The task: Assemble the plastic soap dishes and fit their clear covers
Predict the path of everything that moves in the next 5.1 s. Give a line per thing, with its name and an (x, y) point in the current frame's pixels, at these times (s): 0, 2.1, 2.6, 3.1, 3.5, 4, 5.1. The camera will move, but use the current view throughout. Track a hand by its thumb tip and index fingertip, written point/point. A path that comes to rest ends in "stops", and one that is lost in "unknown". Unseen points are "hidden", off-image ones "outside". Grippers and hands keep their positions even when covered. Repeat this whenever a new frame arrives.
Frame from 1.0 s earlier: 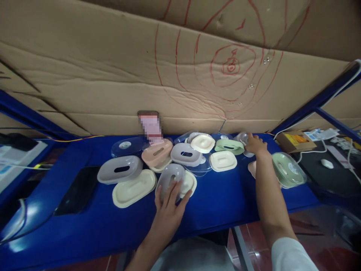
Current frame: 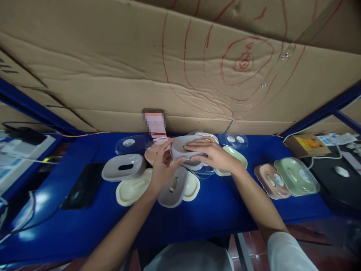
lavender slotted soap dish: (188, 148) (222, 139) stops
green slotted soap dish: (297, 176) (297, 176) (286, 168) (223, 181) (173, 193) (159, 182) (181, 135)
cream soap dish base: hidden hidden hidden hidden (172, 194) (146, 203) (154, 177)
clear cover with sticker: (299, 175) (299, 175) (288, 166) (233, 182) (199, 144) stops
right hand: (191, 160)/(183, 150) (286, 156)/(308, 138) (279, 173)/(294, 159) (220, 204)/(227, 167) (188, 157)/(189, 137) (167, 191)/(157, 178) (260, 183)/(270, 169)

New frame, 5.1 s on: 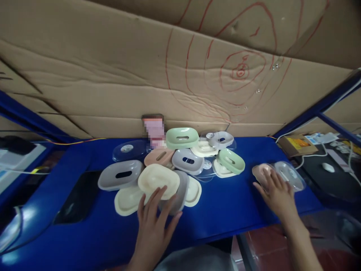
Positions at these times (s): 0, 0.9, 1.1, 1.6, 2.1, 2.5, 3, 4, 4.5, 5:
lavender slotted soap dish: (291, 175) (291, 175) (291, 175) (291, 175) (291, 175) (291, 175) (274, 185) (145, 217) (174, 138) (170, 133)
pink slotted soap dish: (266, 177) (197, 216) (181, 209) (166, 190) (176, 157) (169, 164) stops
cream soap dish base: hidden (198, 214) (182, 206) (155, 180) (131, 157) (140, 148) stops
cream soap dish base: hidden hidden hidden hidden hidden hidden hidden hidden (139, 165) (130, 171)
clear cover with sticker: (291, 174) (291, 174) (291, 174) (291, 174) (291, 174) (291, 174) (280, 184) (173, 161) stops
clear cover with sticker: (267, 175) (211, 140) hidden hidden hidden hidden hidden hidden hidden hidden
left hand: (174, 211)/(178, 197) (205, 236)/(176, 195) (190, 224)/(166, 192) (166, 208)/(142, 176) (137, 166)/(112, 148) (134, 163)/(128, 150) (159, 204)/(157, 188) (141, 245)/(122, 203) (137, 176)/(116, 164) (139, 181)/(127, 164)
right hand: (259, 182)/(267, 168) (202, 142)/(203, 124) (195, 177)/(189, 152) (174, 215)/(164, 194) (173, 171)/(170, 161) (200, 182)/(192, 167) (269, 190)/(280, 173) (146, 259)/(136, 240) (182, 147)/(175, 140) (217, 189)/(210, 182)

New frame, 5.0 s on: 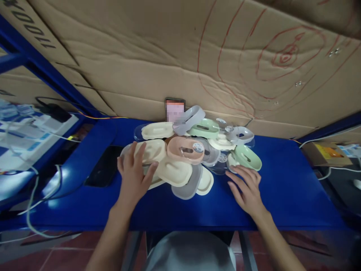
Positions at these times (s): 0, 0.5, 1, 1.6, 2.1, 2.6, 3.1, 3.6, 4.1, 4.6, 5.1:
lavender slotted soap dish: (188, 184) (188, 184) (188, 184) (221, 207) (239, 206) (205, 212) (177, 209) (185, 210) (185, 210) (186, 213) (188, 218)
cream soap dish base: (174, 171) (174, 171) (174, 169) (193, 202) (201, 217) (204, 216) (177, 210) (185, 210) (185, 209) (185, 211) hidden
cream soap dish base: (148, 151) (140, 154) stops
clear cover with sticker: (191, 148) (191, 148) (191, 148) (191, 148) (191, 148) (191, 148) (191, 148) (191, 148) (198, 159) (197, 199) (189, 215)
left hand: (156, 162)/(146, 144) (188, 208)/(184, 212) (165, 190)/(171, 178) (185, 212)/(192, 210) (202, 235)/(212, 229) (195, 231)/(201, 219) (167, 227)/(172, 216) (180, 226)/(181, 216) (180, 226)/(176, 203) (178, 230)/(166, 197) (178, 230)/(181, 199)
right hand: (230, 183)/(225, 175) (248, 209)/(242, 212) (189, 224)/(182, 209) (232, 221)/(231, 206) (245, 224)/(242, 213) (213, 233)/(203, 222) (198, 212)/(190, 196) (209, 170)/(205, 152) (190, 179)/(187, 153) (207, 219)/(200, 198) (195, 235)/(186, 221)

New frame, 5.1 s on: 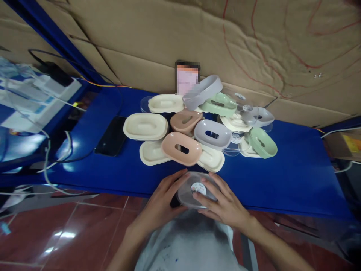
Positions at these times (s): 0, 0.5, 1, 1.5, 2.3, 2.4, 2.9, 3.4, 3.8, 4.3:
lavender slotted soap dish: (212, 134) (212, 134) (212, 134) (212, 134) (212, 134) (212, 134) (212, 134) (226, 180) (247, 177) (214, 177)
lavender slotted soap dish: (196, 192) (199, 189) (201, 188) (201, 188) (210, 190) (227, 191) (291, 169) stops
pink slotted soap dish: (182, 148) (182, 148) (182, 148) (182, 148) (182, 148) (182, 148) (182, 148) (173, 150) (178, 151) (178, 151)
cream soap dish base: (210, 158) (210, 158) (210, 158) (210, 158) (210, 158) (210, 158) (210, 158) (210, 158) (212, 167) (214, 180)
clear cover with sticker: (197, 190) (199, 186) (200, 185) (201, 186) (211, 189) (228, 189) (293, 168) stops
left hand: (185, 201)/(189, 174) (186, 199)/(189, 173) (190, 202)/(189, 171) (191, 202)/(190, 172) (192, 205)/(191, 175) (187, 195)/(189, 175) (178, 168)/(184, 157) (173, 167)/(177, 161) (209, 187)/(218, 184) (208, 192)/(213, 182)
right hand: (201, 207)/(193, 194) (203, 206)/(195, 192) (203, 206)/(195, 190) (203, 207)/(197, 191) (216, 207)/(209, 195) (233, 206)/(228, 194) (237, 171)/(239, 153) (235, 201)/(232, 195) (255, 199)/(255, 189) (221, 199)/(213, 191)

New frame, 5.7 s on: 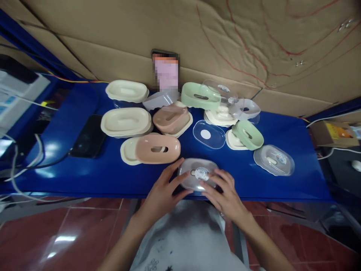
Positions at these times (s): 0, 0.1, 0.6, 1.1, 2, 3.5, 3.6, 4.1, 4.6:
lavender slotted soap dish: (198, 175) (203, 178) (261, 166) (259, 175) stops
green slotted soap dish: (248, 134) (248, 134) (248, 134) (248, 134) (177, 194) (169, 180) (172, 182) (198, 183) (199, 187)
pink slotted soap dish: (158, 149) (158, 149) (181, 164) (189, 170) (178, 149) stops
cream soap dish base: (131, 151) (131, 151) (131, 151) (131, 151) (131, 158) (166, 182) (168, 184) (196, 183) hidden
clear cover with sticker: (199, 174) (204, 176) (263, 164) (261, 174) stops
clear cover with sticker: (209, 135) (209, 135) (209, 135) (209, 135) (209, 135) (209, 135) (209, 135) (206, 172) (198, 185)
left hand: (190, 188)/(191, 173) (189, 191)/(193, 176) (179, 179)/(186, 176) (178, 186)/(184, 174) (132, 178)/(133, 169) (161, 195)/(165, 180) (165, 195)/(168, 180) (186, 196)/(188, 173) (187, 198)/(191, 175)
right hand: (207, 189)/(199, 182) (211, 193)/(206, 183) (258, 182)/(267, 169) (243, 143)/(244, 134) (181, 214)/(174, 209) (197, 166)/(190, 155) (209, 153)/(205, 145) (220, 170)/(218, 156) (197, 207)/(192, 179)

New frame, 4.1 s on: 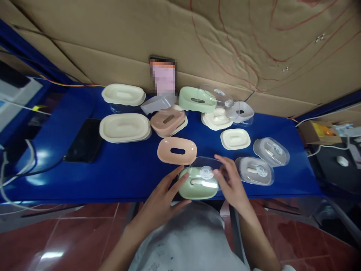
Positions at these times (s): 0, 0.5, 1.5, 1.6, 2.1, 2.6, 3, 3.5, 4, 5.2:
lavender slotted soap dish: (240, 112) (240, 112) (240, 112) (240, 112) (240, 112) (242, 114) (244, 137) (237, 142) (232, 142) (207, 170)
green slotted soap dish: (197, 183) (199, 186) (201, 187) (221, 179) (271, 125) (283, 126) stops
pink slotted soap dish: (177, 151) (177, 151) (177, 151) (177, 151) (184, 161) (192, 167) (189, 157) (170, 148) stops
cream soap dish base: (235, 139) (235, 139) (235, 139) (235, 139) (235, 139) (235, 139) (235, 139) (235, 139) (235, 139) (189, 180)
clear cover with sticker: (205, 172) (198, 185) (201, 185) (221, 178) (271, 124) (283, 124) stops
left hand: (186, 197)/(187, 174) (187, 200)/(190, 176) (191, 202)/(193, 176) (185, 196)/(186, 175) (172, 176)/(178, 169) (185, 180)/(188, 179) (183, 172)/(188, 167) (172, 167)/(179, 160) (208, 179)/(216, 171) (177, 192)/(180, 183)
right hand: (218, 170)/(215, 157) (197, 207)/(192, 180) (204, 202)/(196, 183) (223, 193)/(221, 172) (266, 129)/(272, 119) (247, 123)/(243, 119) (247, 150)/(242, 140) (239, 156)/(232, 148) (231, 153)/(223, 148) (209, 183)/(200, 177)

